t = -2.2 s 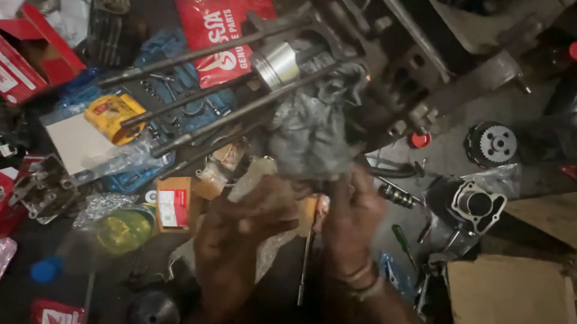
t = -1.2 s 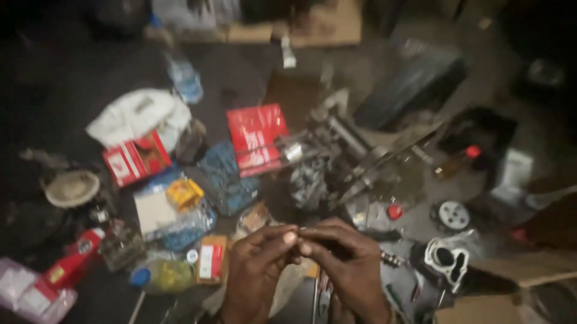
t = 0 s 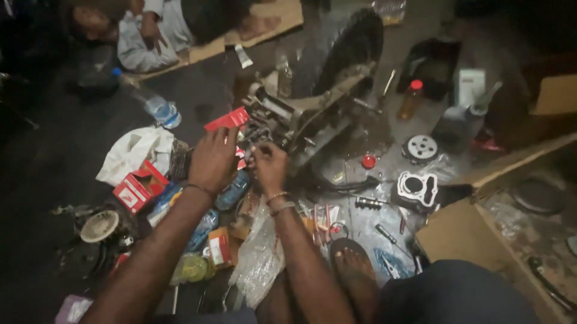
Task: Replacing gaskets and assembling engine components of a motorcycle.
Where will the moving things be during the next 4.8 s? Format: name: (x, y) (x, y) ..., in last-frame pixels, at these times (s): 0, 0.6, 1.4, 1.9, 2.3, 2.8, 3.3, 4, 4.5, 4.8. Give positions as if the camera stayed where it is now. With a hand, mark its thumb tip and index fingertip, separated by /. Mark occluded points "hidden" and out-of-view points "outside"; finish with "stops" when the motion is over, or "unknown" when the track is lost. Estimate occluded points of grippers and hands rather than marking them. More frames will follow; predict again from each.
left hand: (233, 156)/(237, 127) (244, 160)/(234, 139) (247, 154)/(238, 133) (245, 160)/(237, 135) (243, 160)/(231, 139) (241, 157)/(228, 138) (237, 150)/(225, 138) (236, 150)/(223, 136) (250, 163)/(243, 148) (256, 158)/(245, 145)
right hand: (254, 149)/(253, 148) (253, 151)/(251, 150) (256, 151)/(254, 150) (251, 153)/(251, 152) (250, 153)/(249, 150) (253, 162)/(247, 149) (253, 162)/(243, 149) (251, 161)/(241, 147) (320, 206)/(325, 190) (401, 226)/(404, 219)

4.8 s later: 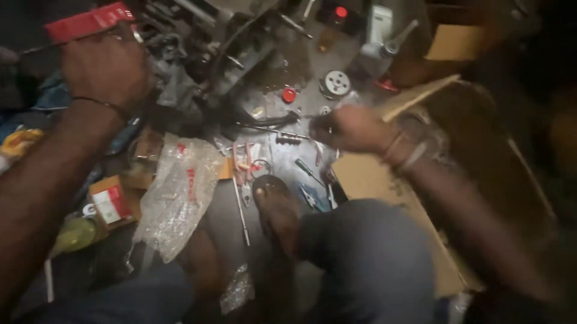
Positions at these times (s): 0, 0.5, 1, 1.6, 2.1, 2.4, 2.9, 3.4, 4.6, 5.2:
green-handled screwdriver: (308, 172) (254, 125) (162, 47) (146, 37) (135, 37) (130, 40) (116, 35) hidden hidden hidden
silver piston: (92, 22) (93, 26) (106, 32) (103, 28) (107, 30) (107, 29) (100, 28) (97, 24) (108, 35) (109, 40)
left hand: (138, 53)/(117, 32) (102, 47)/(77, 17) (113, 52)/(82, 15) (114, 52)/(84, 13) (117, 51)/(87, 18) (114, 50)/(92, 30) (111, 51)/(91, 31) (109, 49)/(85, 19) (111, 56)/(96, 38) (104, 60)/(98, 33)
right hand: (315, 135)/(316, 129) (271, 149)/(278, 142) (163, 87)/(158, 65) (164, 76)/(154, 57) (152, 74)/(149, 57) (145, 71)/(142, 73) (144, 66)/(148, 67) (143, 80)/(155, 73) (160, 73)/(155, 53) (151, 63)/(149, 57)

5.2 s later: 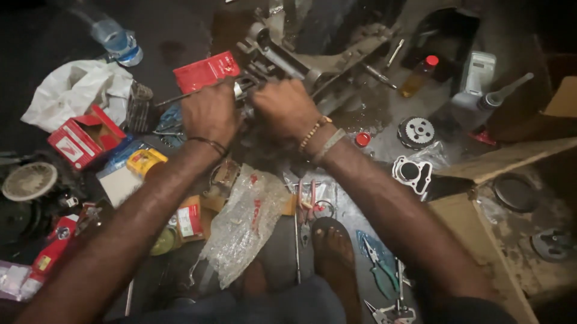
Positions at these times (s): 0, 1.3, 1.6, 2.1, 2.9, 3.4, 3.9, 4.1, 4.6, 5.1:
silver piston: (237, 89) hidden (240, 79) (244, 89) (246, 89) (249, 88) (249, 89) (247, 91) (247, 92) (246, 97)
left hand: (228, 105)/(230, 83) (224, 97)/(227, 91) (230, 93)/(237, 72) (246, 107)/(240, 83) (248, 110)/(239, 84) (253, 106)/(244, 81) (253, 108)/(243, 80) (249, 110)/(235, 85) (251, 111)/(240, 84) (252, 115)/(246, 87)
right hand: (263, 112)/(263, 106) (250, 96)/(255, 86) (264, 117)/(265, 108) (261, 130)/(265, 112) (264, 129)/(266, 109) (265, 127)/(267, 107) (265, 129)/(266, 110) (264, 130)/(266, 111) (264, 128)/(265, 112) (260, 122)/(260, 106)

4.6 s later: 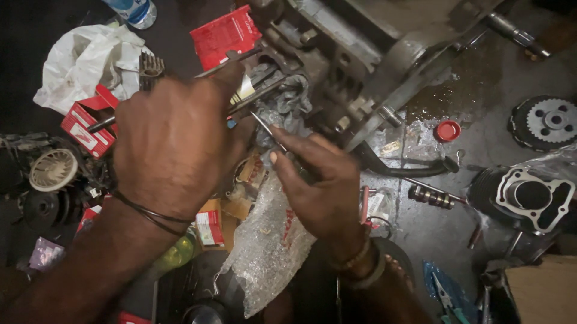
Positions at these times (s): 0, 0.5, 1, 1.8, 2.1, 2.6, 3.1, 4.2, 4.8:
green-handled screwdriver: (279, 145) (270, 152) (274, 155) (265, 154) (264, 153) (251, 137) (246, 128) (244, 122) (246, 122)
silver piston: (243, 89) (239, 100) (235, 101) (233, 100) (233, 98) (231, 96) (229, 94) (230, 91) (232, 90)
left hand: (251, 125)/(229, 76) (252, 132)/(241, 80) (245, 130)/(235, 80) (244, 129)/(232, 78) (246, 130)/(234, 75) (240, 128)/(229, 81) (239, 124)/(227, 69) (235, 121)/(223, 72) (231, 118)/(224, 83)
right hand: (274, 155)/(275, 125) (264, 149)/(260, 123) (274, 167)/(275, 137) (263, 169)/(262, 133) (260, 168)/(259, 133) (258, 167)/(256, 133) (253, 174)/(250, 132) (251, 168)/(251, 128) (255, 161)/(253, 128)

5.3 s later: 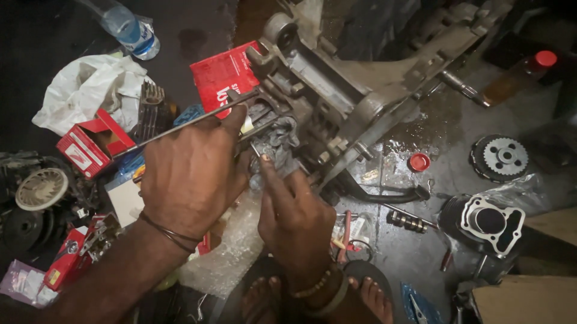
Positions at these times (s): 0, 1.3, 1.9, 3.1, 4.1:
green-handled screwdriver: (258, 154) hidden hidden (240, 169) (234, 163)
silver piston: (245, 125) (241, 143) (245, 146) (221, 141) (223, 142)
left hand: (246, 158)/(241, 110) (53, 247)/(52, 234) (223, 175)/(232, 152) (202, 151)/(218, 142) (207, 155)/(216, 142)
right hand: (268, 188)/(263, 160) (243, 167)/(262, 155) (255, 161)/(263, 154) (253, 192)/(247, 168) (255, 191)/(235, 165)

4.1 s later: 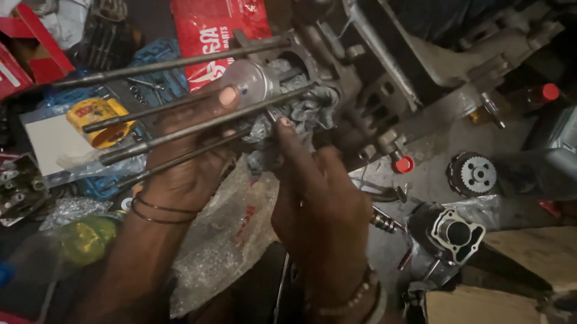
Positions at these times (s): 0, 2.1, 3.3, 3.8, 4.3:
engine crankcase with long studs: (383, 83) (361, 79) (346, 114) (370, 129) (431, 107)
silver piston: (250, 86) (266, 95) (255, 151) (321, 230) (410, 224)
left hand: (227, 97)/(237, 83) (215, 121)/(229, 98) unknown
right hand: (288, 161)/(280, 123) (344, 254)/(342, 244) (523, 38)/(537, 39) (488, 0)/outside outside

